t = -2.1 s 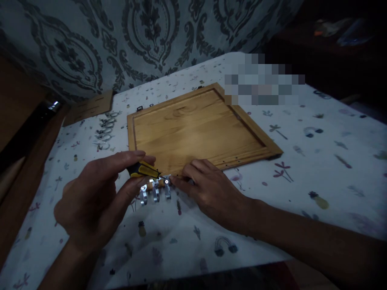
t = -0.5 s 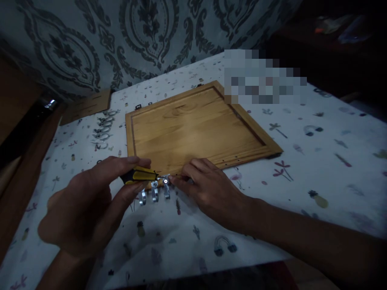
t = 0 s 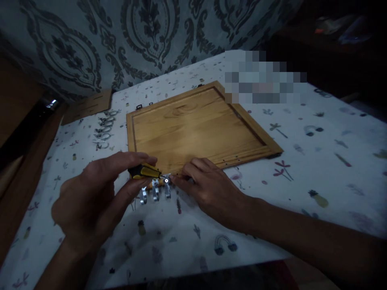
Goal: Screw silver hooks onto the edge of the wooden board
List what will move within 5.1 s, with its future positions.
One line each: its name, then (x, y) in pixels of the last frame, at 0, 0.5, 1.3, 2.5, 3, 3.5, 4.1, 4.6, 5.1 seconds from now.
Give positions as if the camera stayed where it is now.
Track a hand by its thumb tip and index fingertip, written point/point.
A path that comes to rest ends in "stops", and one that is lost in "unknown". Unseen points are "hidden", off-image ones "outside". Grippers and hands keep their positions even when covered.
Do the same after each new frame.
yellow and black screwdriver: (149, 172) (151, 171) (140, 171) (153, 173) hidden hidden (82, 147) (76, 146) (80, 145)
right hand: (179, 181)/(175, 180) (180, 181)/(174, 180) (178, 183)/(173, 179) (179, 182)/(175, 181) (179, 182)/(174, 181) (189, 177)/(173, 176) (198, 160)/(186, 166) (195, 162)/(183, 165) (192, 163)/(181, 164)

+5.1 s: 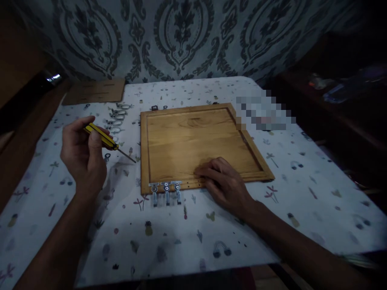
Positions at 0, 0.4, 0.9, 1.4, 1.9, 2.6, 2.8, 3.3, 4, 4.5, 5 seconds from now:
yellow and black screwdriver: (108, 142) (99, 143) (134, 166) (164, 171) (160, 174) (176, 177) (179, 179) (183, 181) (185, 180) (185, 175) (184, 174)
left hand: (102, 130)/(94, 117) (89, 131)/(77, 113) (125, 155)/(119, 125) (157, 169)/(159, 145) (152, 172)/(151, 150) (168, 178)/(176, 159) (171, 179)/(181, 161) (175, 183)/(190, 169) (176, 183)/(192, 167) (185, 179)/(194, 162) (186, 179)/(190, 163)
right hand: (205, 176)/(195, 175) (204, 177)/(193, 176) (196, 194)/(184, 188) stops

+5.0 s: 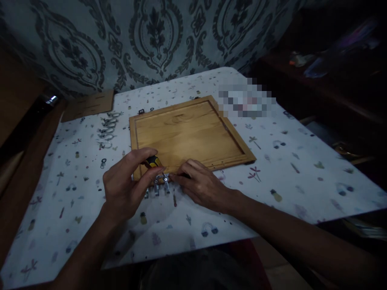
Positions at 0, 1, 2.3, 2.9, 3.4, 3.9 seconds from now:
yellow and black screwdriver: (154, 163) (123, 155) (86, 149) (75, 153) (101, 164) (99, 165)
silver metal hook: (105, 145) (105, 145) (105, 145) (105, 145) (105, 147) (94, 145)
left hand: (159, 168)/(155, 153) (120, 153)/(107, 138) (77, 143)/(72, 136) (79, 141)/(78, 138) (99, 141)/(95, 138) (97, 139)/(95, 136)
right hand: (180, 181)/(171, 180) (182, 178)/(172, 178) (197, 155)/(186, 153) stops

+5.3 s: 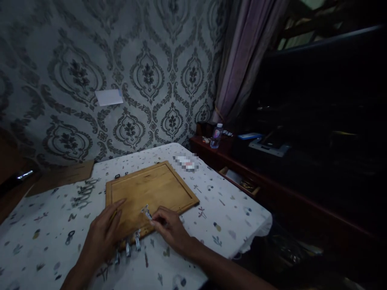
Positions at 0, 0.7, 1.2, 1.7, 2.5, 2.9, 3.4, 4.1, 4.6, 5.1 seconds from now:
yellow and black screwdriver: hidden (105, 221) (110, 229) (110, 232) stops
silver metal hook: (147, 213) (147, 213) (145, 233) (142, 232) (143, 230) (142, 230) (143, 230) (144, 230) stops
left hand: (121, 212)/(124, 202) (112, 215)/(116, 208) (122, 220)/(131, 217) (121, 230)/(138, 223) (122, 230)/(137, 223) (121, 230)/(140, 224) (119, 232)/(141, 228) (122, 233)/(141, 230) (129, 231)/(143, 229) (130, 230)/(143, 227)
right hand: (151, 220)/(153, 226) (151, 217)/(155, 223) (147, 242)/(151, 247) (145, 242)/(147, 249) (145, 239)/(146, 246) (145, 239)/(146, 247) (144, 240)/(146, 247) (146, 240)/(146, 246) stops

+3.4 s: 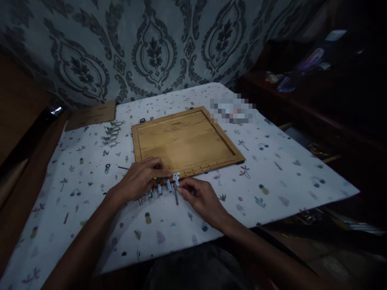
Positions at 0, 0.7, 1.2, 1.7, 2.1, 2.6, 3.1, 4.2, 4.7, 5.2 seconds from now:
yellow and black screwdriver: (144, 175) (141, 175) (144, 174) (144, 175) (144, 174) (143, 174) (142, 174) (141, 168) (118, 163) (121, 165)
left hand: (150, 175)/(173, 175) (153, 176)/(173, 177) (160, 176)/(175, 177) (162, 176)/(176, 175) (161, 176)/(175, 175) (162, 176)/(174, 176) (162, 178)/(174, 176) (151, 164)/(163, 157) (133, 157)/(132, 154) (125, 170)/(123, 171)
right hand: (178, 187)/(179, 193) (179, 187)/(179, 191) (180, 187)/(179, 192) (181, 186)/(180, 191) (181, 185)/(181, 192) (186, 182)/(181, 184) (194, 180)/(180, 176) (190, 182)/(181, 178) stops

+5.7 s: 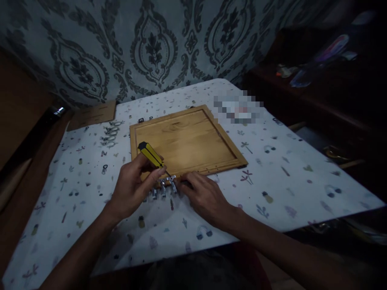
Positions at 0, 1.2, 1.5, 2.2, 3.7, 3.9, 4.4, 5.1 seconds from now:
yellow and black screwdriver: (154, 159) (169, 168) (170, 168) (175, 164) (172, 165) (182, 162) (180, 163) (179, 163)
left hand: (162, 168)/(160, 163) (173, 175)/(171, 177) (173, 176)/(171, 179) (174, 175)/(175, 178) (176, 189)/(173, 182) stops
right hand: (186, 186)/(177, 185) (184, 185)/(178, 185) (184, 185)/(178, 184) (170, 165)/(158, 154) (167, 140)/(153, 143) (183, 130)/(170, 131) (182, 133)/(171, 135) (181, 133)/(170, 136)

